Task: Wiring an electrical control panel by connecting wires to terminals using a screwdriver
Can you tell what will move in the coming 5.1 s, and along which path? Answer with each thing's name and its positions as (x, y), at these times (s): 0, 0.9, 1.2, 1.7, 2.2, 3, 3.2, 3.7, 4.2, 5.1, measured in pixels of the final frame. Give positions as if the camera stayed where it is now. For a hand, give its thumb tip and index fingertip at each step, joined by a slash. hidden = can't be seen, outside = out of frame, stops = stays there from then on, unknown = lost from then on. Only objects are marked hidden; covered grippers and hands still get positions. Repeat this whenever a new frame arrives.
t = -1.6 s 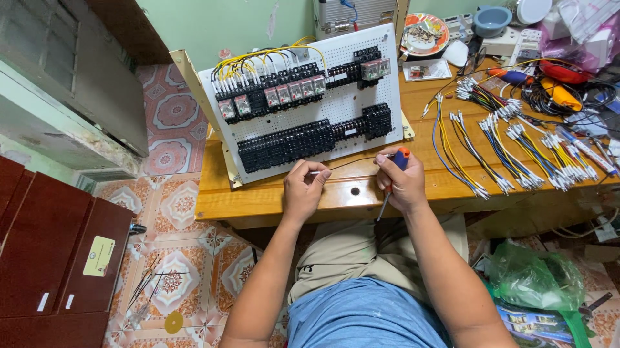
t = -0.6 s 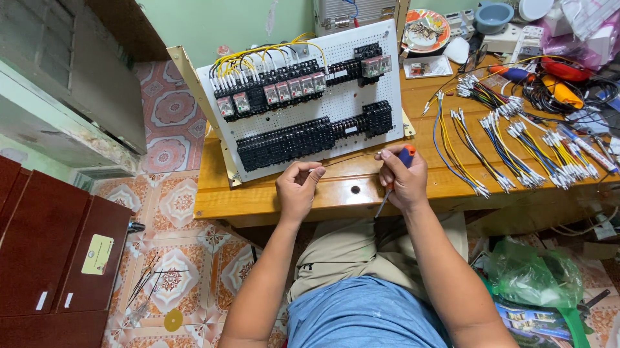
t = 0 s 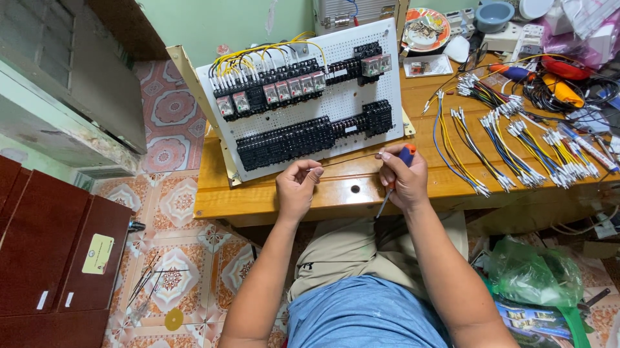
blue and orange screwdriver: (393, 181) (393, 182) (397, 182) (405, 208) (396, 210) (391, 208) (413, 208) (581, 189) (581, 160) (556, 184)
black wire with white ends: (348, 159) (346, 163) (345, 160) (345, 184) (338, 187) (334, 180) (352, 176) hidden hidden hidden
right hand: (382, 154)/(385, 150) (380, 156)/(384, 153) (378, 159)/(380, 160) (375, 209)/(375, 199) (367, 209)/(366, 197) (360, 206)/(361, 195) (383, 204)/(386, 193) (551, 179)/(552, 179) (581, 163)/(574, 150) (550, 190)/(539, 167)

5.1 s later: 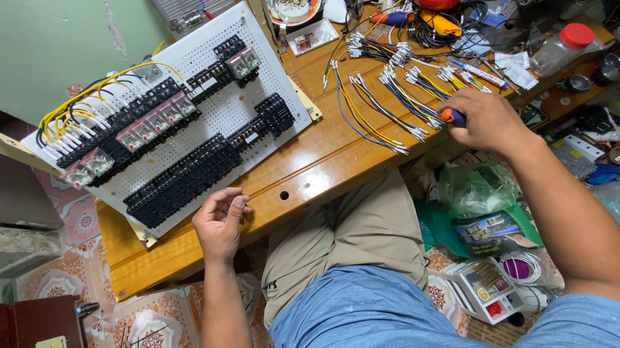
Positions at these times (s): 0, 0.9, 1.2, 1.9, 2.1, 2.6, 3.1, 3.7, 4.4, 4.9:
blue and orange screwdriver: (457, 119) (461, 103) (474, 84) (474, 87) (498, 77) (511, 83) (512, 82) (515, 81) (500, 94) (505, 93)
left hand: (242, 198)/(240, 190) (153, 194)/(148, 187) (227, 218)/(224, 210) (236, 214)/(233, 208) stops
right hand: (455, 127)/(440, 108) (436, 101)/(434, 98) (456, 98)/(457, 93) (453, 101)/(454, 93) (470, 90)/(474, 82) (480, 96)/(488, 90) (483, 96)/(488, 91) (482, 94)/(488, 89) (472, 107)/(479, 101) (476, 101)/(481, 100)

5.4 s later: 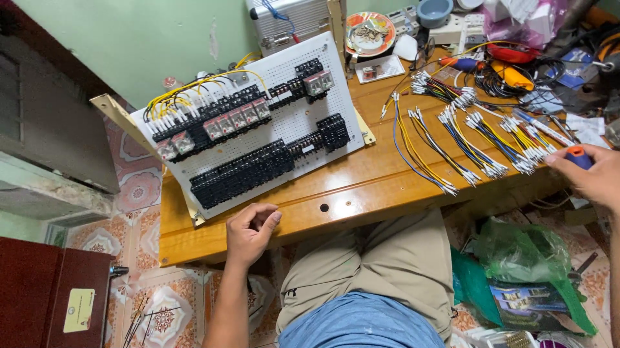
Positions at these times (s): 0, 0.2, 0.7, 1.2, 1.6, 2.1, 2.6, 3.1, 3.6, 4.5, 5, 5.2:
blue and orange screwdriver: (580, 159) (585, 156) (528, 165) (372, 150) (260, 134) (209, 124) (181, 137) (170, 152) (156, 140) hidden hidden hidden
left hand: (278, 214)/(277, 211) (279, 215)/(276, 212) (249, 201)/(247, 191) (155, 93)/(154, 85) (170, 93)/(173, 89) (171, 90)/(176, 90) (190, 98)/(172, 93) (188, 94)/(175, 95) (183, 93)/(173, 91) (183, 85)/(163, 84) stops
right hand: (546, 156)/(555, 161) (549, 154)/(560, 153) (502, 175)/(499, 153) (352, 167)/(355, 136) (269, 142)/(268, 113) (220, 130)/(213, 110) (190, 144)/(176, 131) (176, 159)/(167, 167) (163, 144)/(163, 143) (161, 143)/(158, 147) (162, 144)/(156, 147) (155, 145)/(147, 148)

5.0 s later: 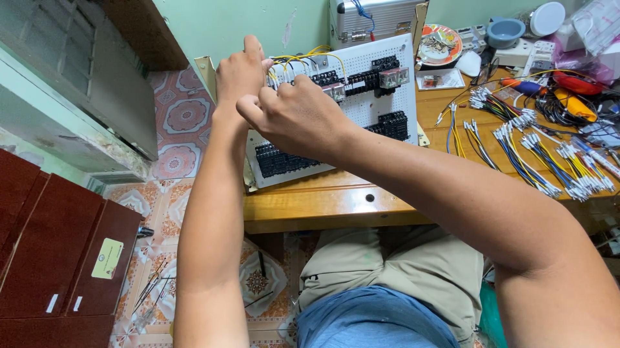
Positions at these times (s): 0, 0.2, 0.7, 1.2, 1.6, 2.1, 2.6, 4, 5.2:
blue and orange screwdriver: hidden hidden hidden (265, 102) (301, 101) (351, 99) (365, 86) (301, 86) hidden
short black wire with white ends: hidden hidden hidden hidden hidden hidden (298, 59) (289, 55) (285, 48)
left hand: (270, 62)/(255, 57) (270, 61)/(255, 58) (270, 62)/(253, 56) (271, 61)/(254, 54) (272, 63)/(254, 54) (270, 59)/(261, 58) (287, 48)/(281, 48) (283, 46)/(277, 47) (277, 40)/(271, 42)
right hand: (269, 105)/(263, 106) (263, 104)/(257, 106) (269, 107)/(257, 106) (274, 99)/(265, 104) (272, 106)/(265, 109) (345, 99)/(359, 95) (363, 89)/(376, 80) (288, 95)/(316, 84) (307, 94)/(292, 77)

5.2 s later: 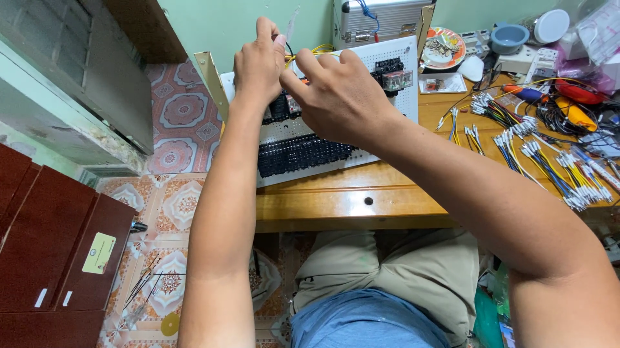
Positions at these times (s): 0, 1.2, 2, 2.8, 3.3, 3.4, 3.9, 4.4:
blue and orange screwdriver: hidden hidden (357, 110) (425, 181) (433, 188) (431, 187) (433, 200) (433, 205)
short black wire with white ends: (289, 46) (289, 46) (300, 41) (397, 186) (403, 183) (402, 183) stops
left hand: (280, 38)/(274, 39) (280, 37)/(274, 39) (280, 48)/(282, 49) (394, 187)/(400, 182) (391, 189)/(398, 189) (389, 190)/(396, 190) (384, 189)/(390, 187) (383, 185)/(385, 184)
right hand: (310, 95)/(295, 77) (309, 81)/(296, 71) (348, 97)/(362, 100) (397, 178)/(404, 180) (408, 172)/(420, 180) (408, 172)/(417, 179) (409, 178)/(410, 175) (411, 186)/(411, 181)

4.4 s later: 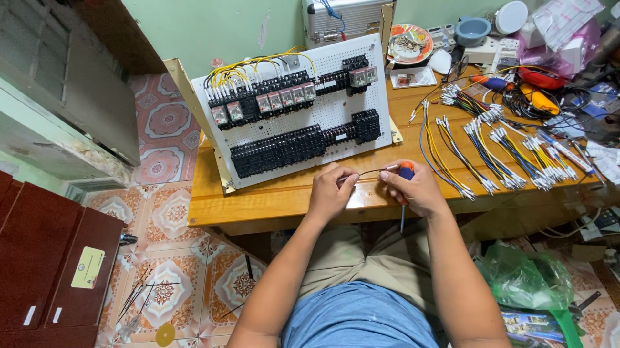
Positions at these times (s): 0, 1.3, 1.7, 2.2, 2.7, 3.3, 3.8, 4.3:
left hand: (356, 176)/(358, 174) (355, 178)/(353, 174) (359, 180)/(357, 178) (354, 160)/(354, 163) (349, 157)/(346, 161) (345, 157)/(342, 160) (351, 158)/(346, 160) (357, 162)/(352, 164)
right hand: (382, 175)/(382, 170) (391, 167)/(389, 166) (395, 167)/(392, 167) (389, 173)/(388, 172) (383, 175)/(383, 174) (386, 175)/(385, 170) (386, 180)/(385, 178) (390, 190)/(387, 186)

